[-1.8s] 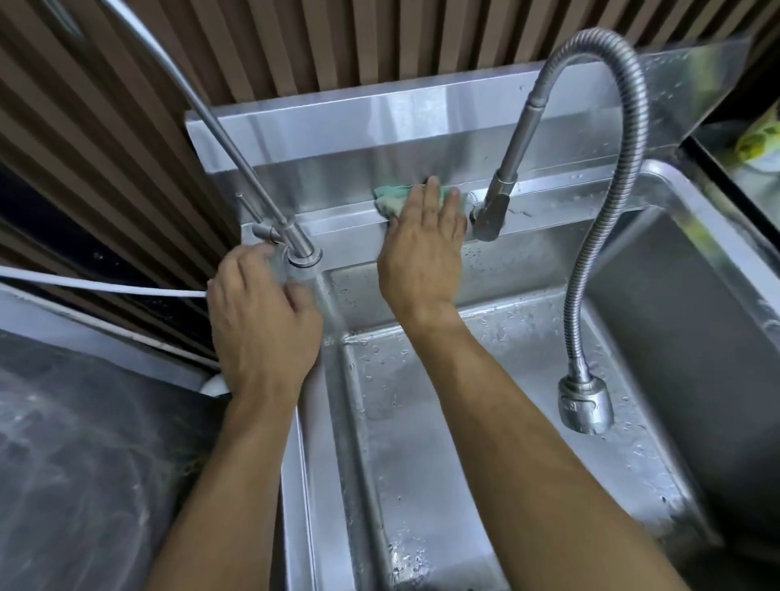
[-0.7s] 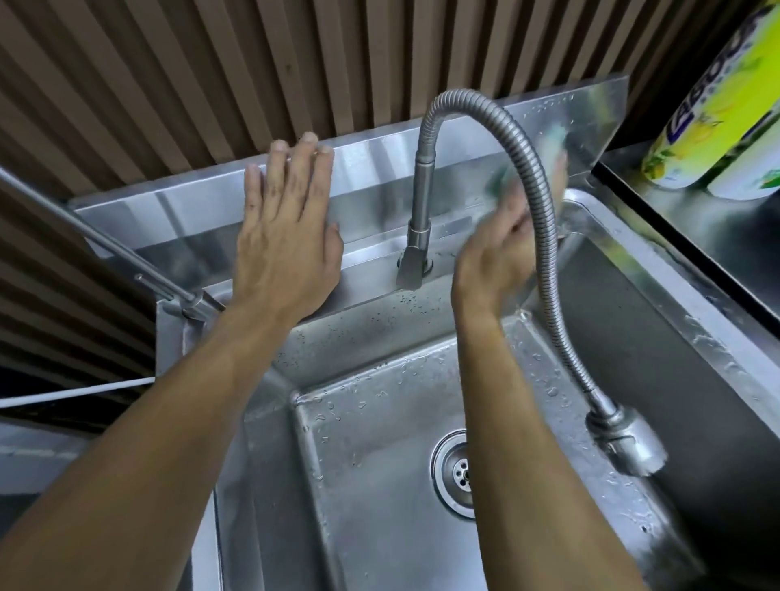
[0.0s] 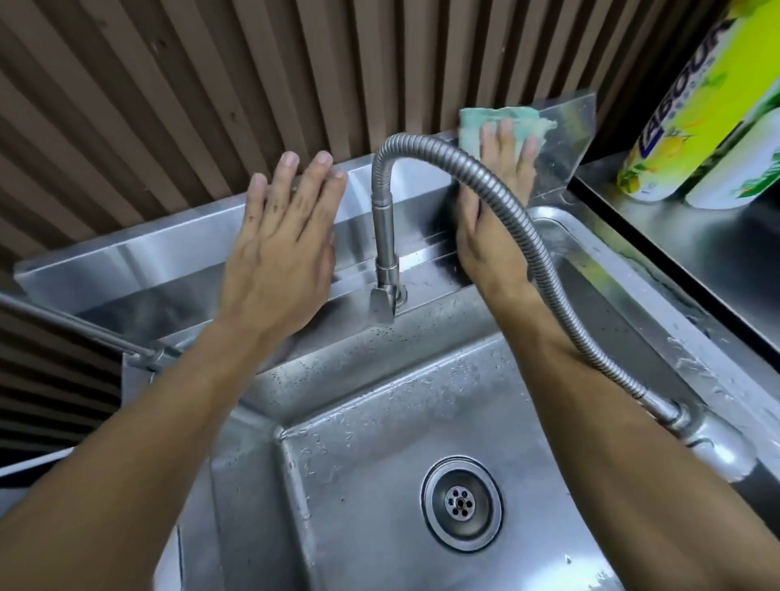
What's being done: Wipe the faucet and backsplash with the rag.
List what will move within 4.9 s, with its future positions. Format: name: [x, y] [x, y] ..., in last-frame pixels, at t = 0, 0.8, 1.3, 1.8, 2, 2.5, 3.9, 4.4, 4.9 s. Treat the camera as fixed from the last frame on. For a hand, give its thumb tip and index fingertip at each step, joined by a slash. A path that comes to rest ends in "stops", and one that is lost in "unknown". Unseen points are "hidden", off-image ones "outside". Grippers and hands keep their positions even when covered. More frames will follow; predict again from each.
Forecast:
green cleaning rag: [502, 132] [462, 127] [429, 313] [408, 183] [505, 147] [437, 255] [522, 167] [536, 133] [548, 103]
flexible steel gooseneck faucet: [518, 225] [514, 236] [514, 251] stops
left hand: [321, 226]/[322, 162] [328, 220]/[332, 161] [330, 223]/[333, 161] [331, 226]/[332, 163] [333, 227]/[333, 163] [333, 228]/[333, 164] [336, 253]/[319, 187] unknown
right hand: [467, 172]/[484, 127] [436, 161]/[436, 131] [460, 286]/[429, 303] [405, 227]/[405, 177] [483, 185]/[494, 148] [417, 282]/[430, 234] [547, 167]/[535, 144] unknown

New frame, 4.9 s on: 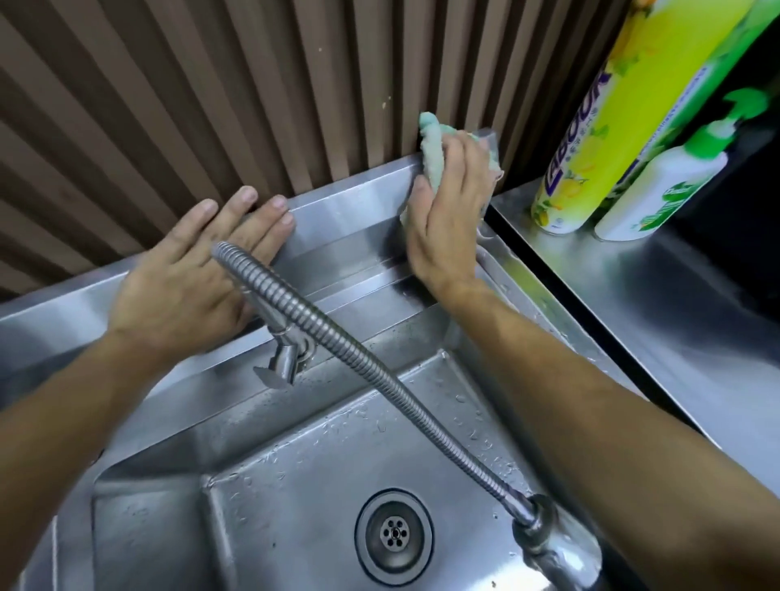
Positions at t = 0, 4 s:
green cleaning rag: [448, 146] [394, 250]
right hand: [429, 183]/[451, 146] [412, 250]/[402, 253]

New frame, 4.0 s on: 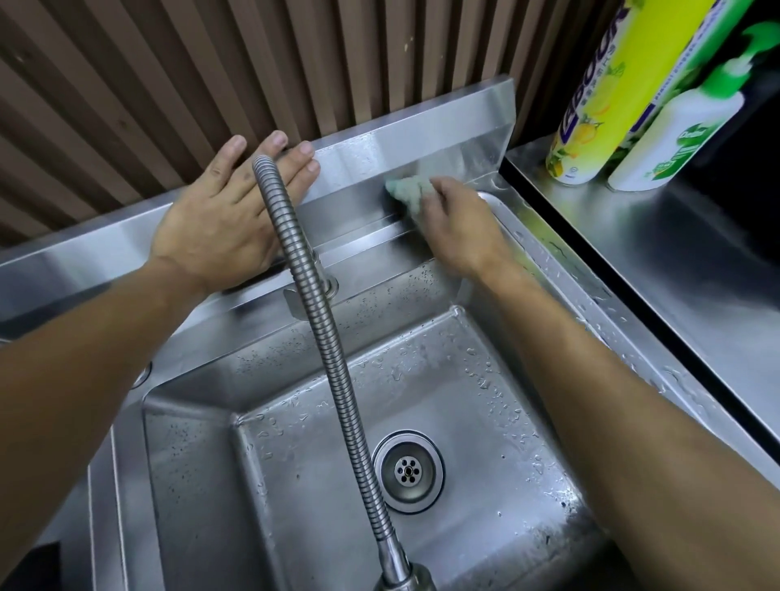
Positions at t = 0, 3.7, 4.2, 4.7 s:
green cleaning rag: [412, 195] hidden hidden [436, 265]

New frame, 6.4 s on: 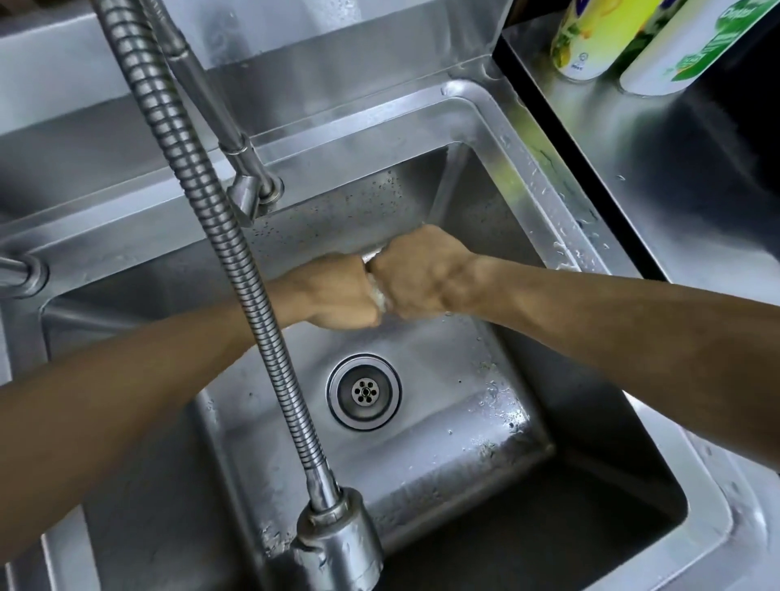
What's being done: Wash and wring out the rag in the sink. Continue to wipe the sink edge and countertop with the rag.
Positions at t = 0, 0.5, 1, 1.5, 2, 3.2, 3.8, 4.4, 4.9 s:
green cleaning rag: [377, 290] [359, 326] [363, 327] [358, 344] [362, 309] [449, 142] outside outside [269, 47]
left hand: [374, 314]/[365, 320] [385, 348]/[374, 352] [351, 331]/[352, 317] [362, 367]/[362, 357] [363, 337]/[356, 296] [174, 217]/[191, 235] [141, 65]/outside [136, 63]/outside [121, 62]/[124, 13]
right hand: [388, 281]/[391, 286] [378, 308]/[375, 288] [362, 355]/[373, 353] [364, 362]/[362, 327] [379, 297]/[380, 311] [479, 98]/[463, 109] outside outside [257, 141]/[229, 54]

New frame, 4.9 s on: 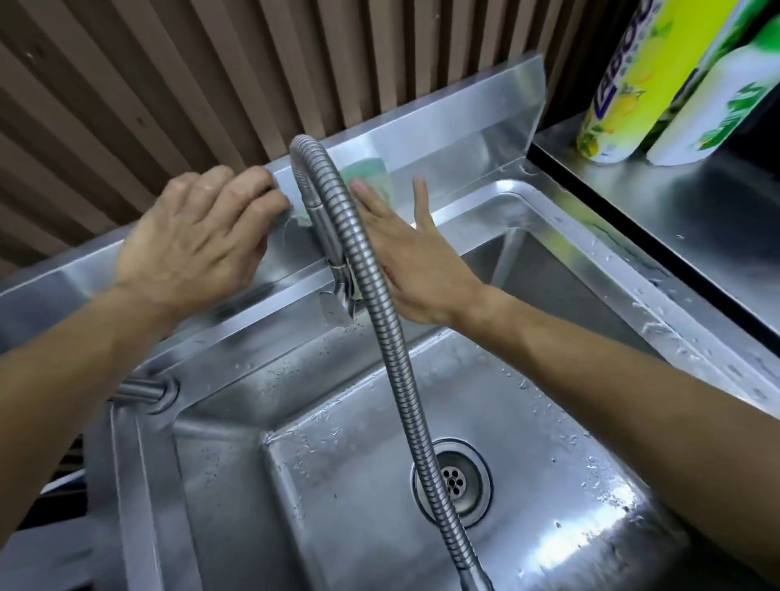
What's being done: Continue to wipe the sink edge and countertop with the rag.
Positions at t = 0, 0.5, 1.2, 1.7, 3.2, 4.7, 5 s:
green cleaning rag: [363, 185] [415, 219] [459, 198] [416, 220] [522, 155] [542, 180] [575, 209]
left hand: [258, 214]/[268, 182] [272, 223]/[296, 173] [309, 188]/[323, 167] [400, 148]/[414, 129] [420, 158]/[459, 112] [532, 191]/[541, 148] [530, 194]/[545, 147]
right hand: [353, 255]/[332, 195] [397, 245]/[403, 207] [414, 221]/[455, 189] [392, 256]/[412, 219] [496, 167]/[541, 151] [532, 194]/[547, 174] [571, 228]/[590, 201]

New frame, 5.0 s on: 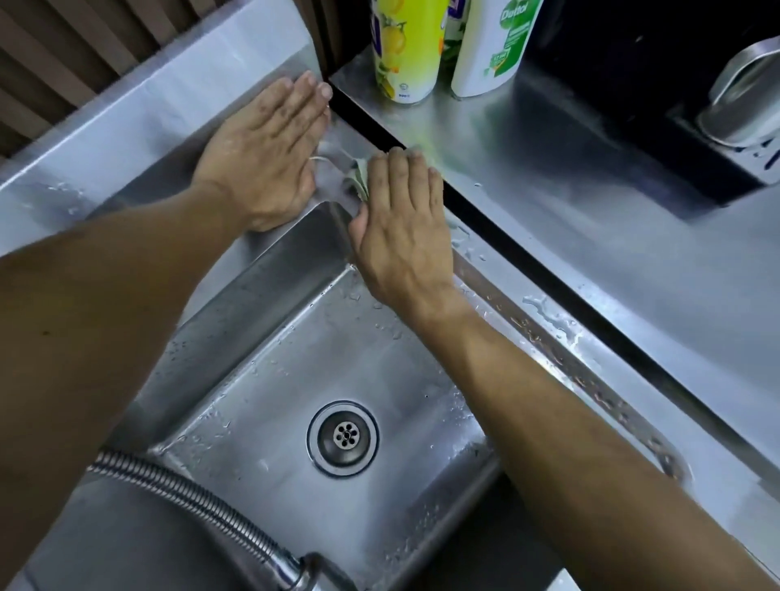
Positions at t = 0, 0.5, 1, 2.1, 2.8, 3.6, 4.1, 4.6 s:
green cleaning rag: [372, 174] [443, 223] [511, 292] [363, 154] [426, 211] [652, 403] [702, 454] [668, 496]
left hand: [324, 164]/[333, 99] [342, 175]/[360, 127] [338, 178]/[353, 127] [324, 169]/[344, 122] [330, 163]/[345, 118] [471, 264]/[463, 204] [512, 318]/[520, 256] [572, 402]/[595, 335]
right hand: [366, 200]/[391, 158] [422, 256]/[452, 208] [489, 329]/[525, 276] [342, 178]/[375, 139] [408, 245]/[435, 199] [615, 440]/[664, 390] [691, 503]/[705, 430] [673, 540]/[674, 458]

